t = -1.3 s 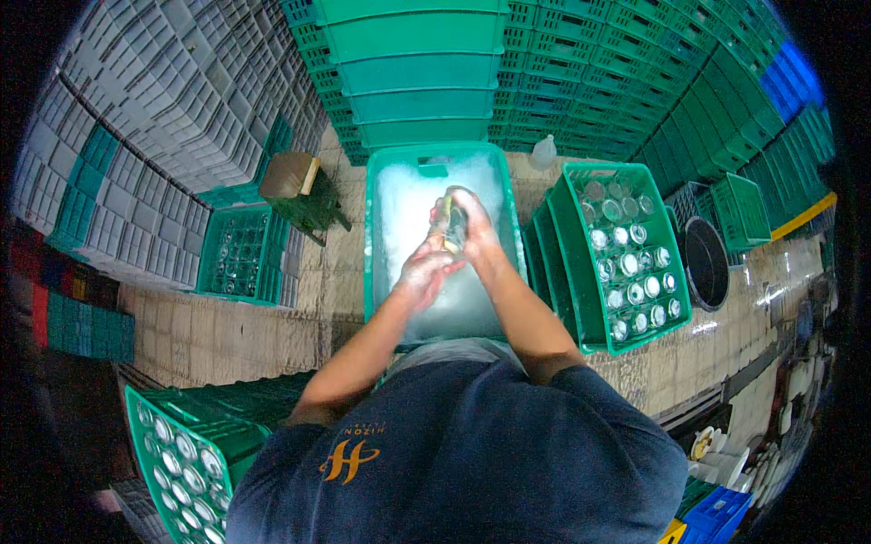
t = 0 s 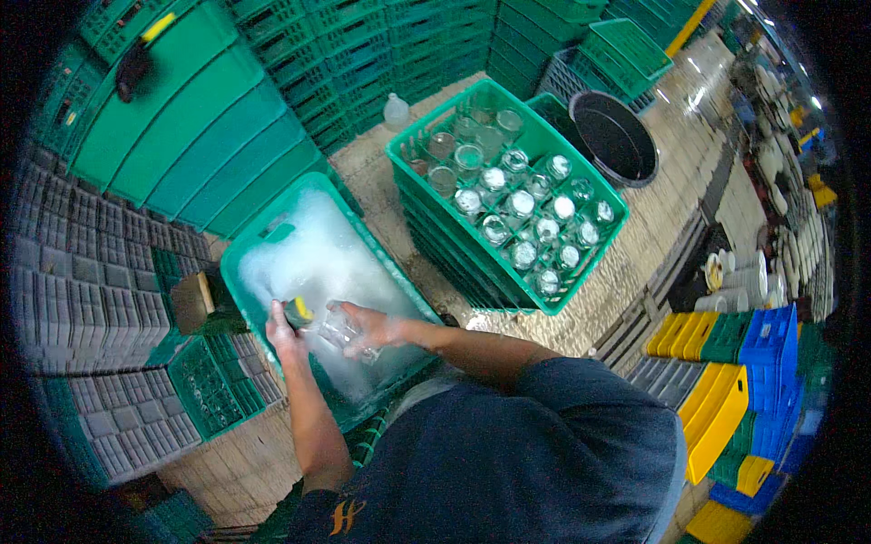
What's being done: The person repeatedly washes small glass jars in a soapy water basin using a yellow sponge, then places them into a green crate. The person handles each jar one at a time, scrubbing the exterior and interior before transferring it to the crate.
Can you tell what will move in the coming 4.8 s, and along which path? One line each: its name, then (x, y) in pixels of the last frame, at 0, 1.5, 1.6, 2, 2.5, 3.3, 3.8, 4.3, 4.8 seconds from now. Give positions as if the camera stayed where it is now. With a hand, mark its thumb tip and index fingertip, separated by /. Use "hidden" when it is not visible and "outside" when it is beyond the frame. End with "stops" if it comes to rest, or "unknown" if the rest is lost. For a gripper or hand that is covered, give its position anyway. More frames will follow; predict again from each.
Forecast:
yellow and green sponge: (297, 311) (282, 297) (277, 298) (304, 305) (294, 306) (303, 297) (339, 340) (318, 291) (277, 303)
small clear glass jar: (340, 330) (315, 338) (312, 333) (307, 322) (320, 321) (324, 306) (358, 315) (349, 303) (318, 343)
left hand: (282, 303)/(290, 307) (291, 304)/(289, 293) (294, 305)/(291, 295) (303, 316)/(292, 303) (289, 302)/(291, 299) (303, 298)/(301, 298) (359, 337)/(348, 321) (334, 302)/(320, 288) (275, 305)/(279, 304)
right hand: (347, 352)/(329, 315) (307, 296)/(295, 309) (308, 293)/(294, 306) (306, 284)/(276, 305) (307, 286)/(285, 304) (311, 274)/(297, 287) (358, 276)/(338, 297) (352, 264)/(320, 280) (295, 310)/(292, 319)

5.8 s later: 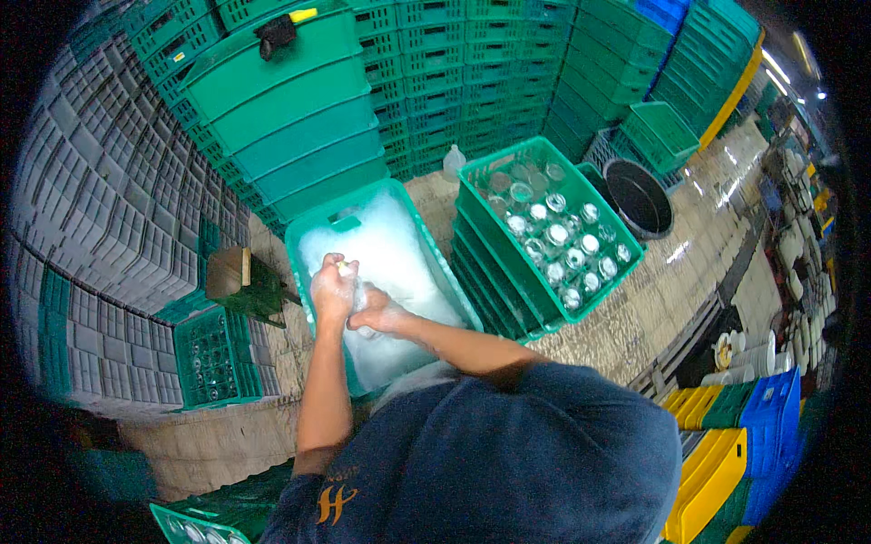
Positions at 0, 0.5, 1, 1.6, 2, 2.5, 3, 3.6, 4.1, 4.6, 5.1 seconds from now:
yellow and green sponge: (342, 268) (323, 257) (335, 275) (335, 347) (355, 361) (353, 362) (350, 362) (351, 361) (359, 333) (396, 303) hidden
small clear glass jar: (359, 302) (332, 304) (348, 306) (534, 191) (576, 195) stops
small clear glass jar: (498, 205) (498, 205) (498, 205) (498, 205) (498, 205) (498, 205) (489, 206) (503, 165) (501, 193) (415, 258) (382, 290)
left hand: (343, 263)/(338, 262) (340, 260)/(339, 262) (318, 262)/(329, 264) (315, 334)/(325, 337) (336, 356)/(347, 363) (336, 358)/(345, 363) (333, 355)/(343, 363) (335, 355)/(342, 362) (346, 319)/(351, 331) (400, 312)/(399, 303) (371, 265)/(372, 267)
right hand: (349, 321)/(343, 303) (345, 293)/(331, 298) (347, 319)/(349, 287) (523, 209)/(530, 198) (573, 208)/(578, 195) (550, 188)/(552, 186) (489, 214)/(487, 216) (519, 150)/(508, 158) (525, 173)/(497, 177) (452, 227)/(428, 240) (300, 321)/(297, 329)

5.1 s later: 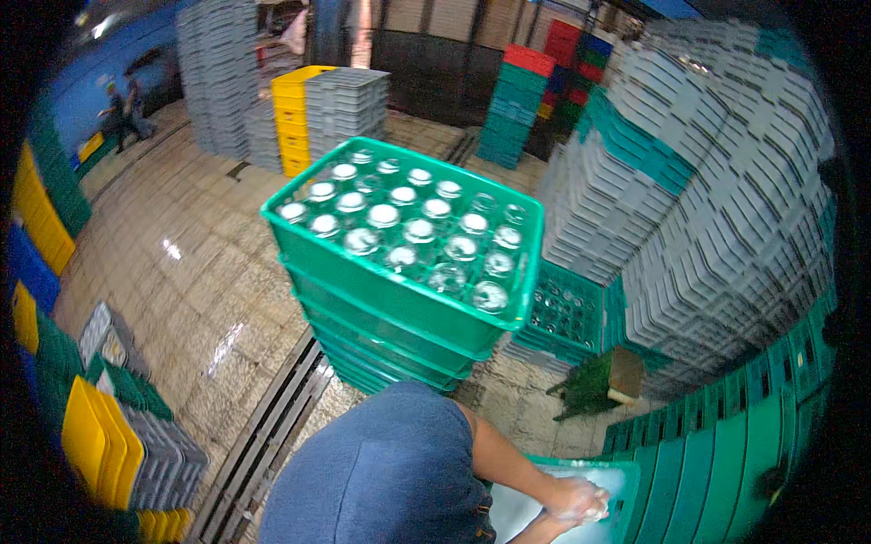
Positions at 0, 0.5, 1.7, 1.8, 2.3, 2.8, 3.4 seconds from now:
yellow and green sponge: hidden hidden (522, 485) (507, 475) (591, 516) (591, 495) (614, 503)
small clear glass jar: (578, 517) (571, 485) (556, 536) (553, 541) (568, 528) (563, 506) (580, 511)
left hand: (602, 516)/(597, 513) (616, 477)/(609, 470) (525, 492)/(526, 485) (501, 489)/(503, 486) (576, 524)/(589, 522) (589, 506)/(589, 501) (612, 505)/(611, 502)
right hand: (591, 444)/(579, 429) (558, 406)/(550, 394) outside/(559, 525) outside/(557, 531) (579, 540)/(584, 517) (580, 516)/(574, 498) (595, 517)/(583, 497)

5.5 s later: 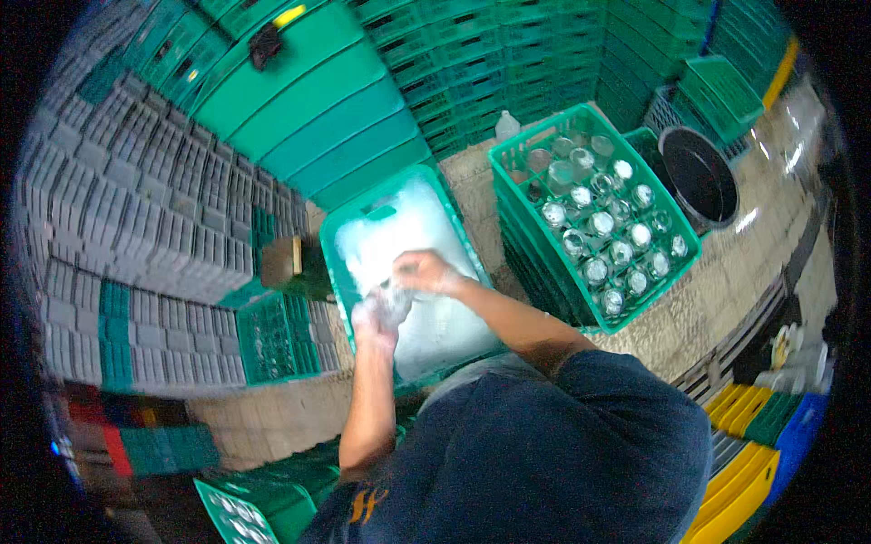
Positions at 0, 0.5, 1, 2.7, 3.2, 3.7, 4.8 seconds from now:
small clear glass jar: (392, 299) (408, 255) (399, 255) (385, 305) (413, 323) (389, 314) (383, 297)
left hand: (388, 293)/(391, 288) (433, 299)/(428, 264) (425, 293)/(415, 251) (364, 270)/(365, 283) (407, 294)/(408, 292) (363, 266)/(373, 275) (376, 278)/(384, 279)
right hand: (397, 287)/(389, 269) (398, 227)/(396, 226) (383, 225)/(382, 224) (376, 292)/(379, 301) (396, 335)/(399, 328) (388, 316)/(380, 323) (372, 312)/(377, 274)

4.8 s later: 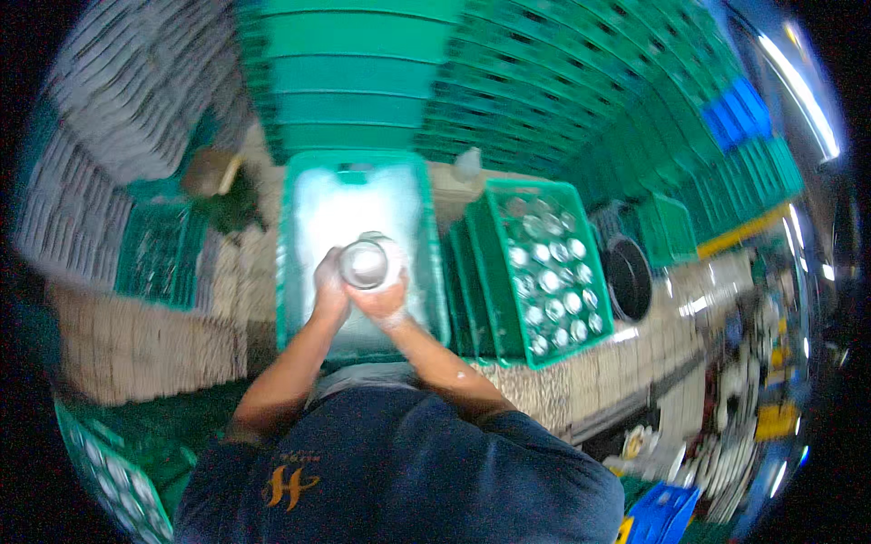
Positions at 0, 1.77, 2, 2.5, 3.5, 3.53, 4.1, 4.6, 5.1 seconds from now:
yellow and green sponge: hidden (315, 318) (319, 322) (338, 309) hidden hidden hidden hidden (375, 235)
small clear glass jar: (367, 264) (513, 228) stops
small clear glass jar: (532, 226) (530, 226) (533, 217) (530, 234) (368, 296) (363, 296) (378, 295) (393, 259) (363, 253)
left hand: (346, 241)/(353, 245) (301, 307)/(302, 311) (308, 307)/(311, 313) (332, 290)/(331, 298) (357, 268)/(359, 260) (354, 264)/(355, 257) (390, 275)/(392, 281) (425, 259)/(427, 244) (380, 292)/(378, 273)
right hand: (341, 274)/(372, 238) (527, 233)/(529, 228) (548, 215)/(541, 214) (552, 218)/(536, 213) (345, 294)/(354, 246) (342, 295)/(347, 248) (377, 297)/(373, 269) (403, 260)/(406, 235) (364, 221)/(364, 214)

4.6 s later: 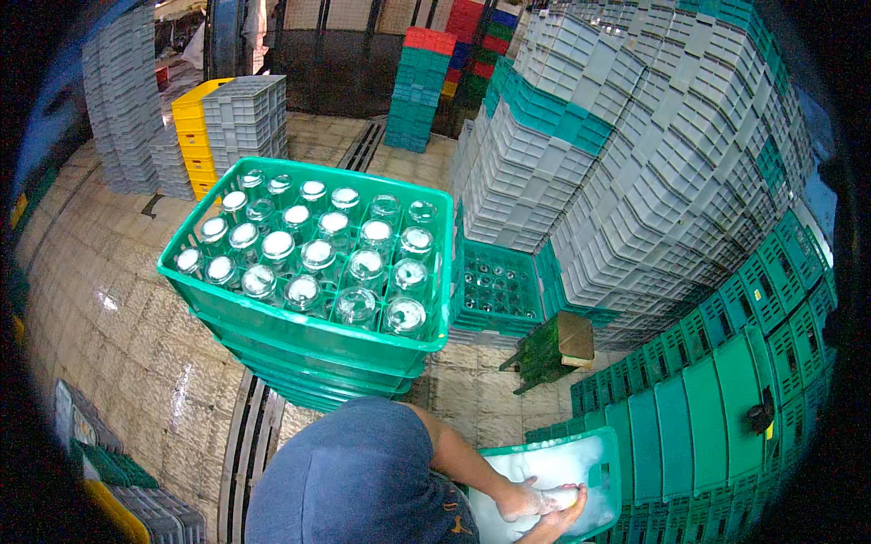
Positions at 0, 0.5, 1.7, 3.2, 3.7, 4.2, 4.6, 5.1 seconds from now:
yellow and green sponge: hidden (567, 479) (578, 494) (558, 467) (559, 485) (560, 502) (585, 462) (581, 463)
small clear glass jar: (555, 499) (562, 478) (568, 496) (560, 493) (551, 502) (555, 506) (558, 478) (542, 472)
left hand: (562, 521)/(572, 518) (521, 496)/(534, 490) (549, 511)/(567, 496) (579, 478)/(571, 473) (541, 454)/(531, 450) (564, 499)/(578, 488) (586, 465)/(586, 460) (579, 469)/(576, 465)
right hand: (557, 506)/(574, 501) (588, 471)/(590, 467) (593, 487)/(590, 483) (564, 490)/(561, 480) (565, 506)/(559, 493) (584, 515)/(575, 496) (584, 480)/(581, 456) (573, 477)/(563, 460)

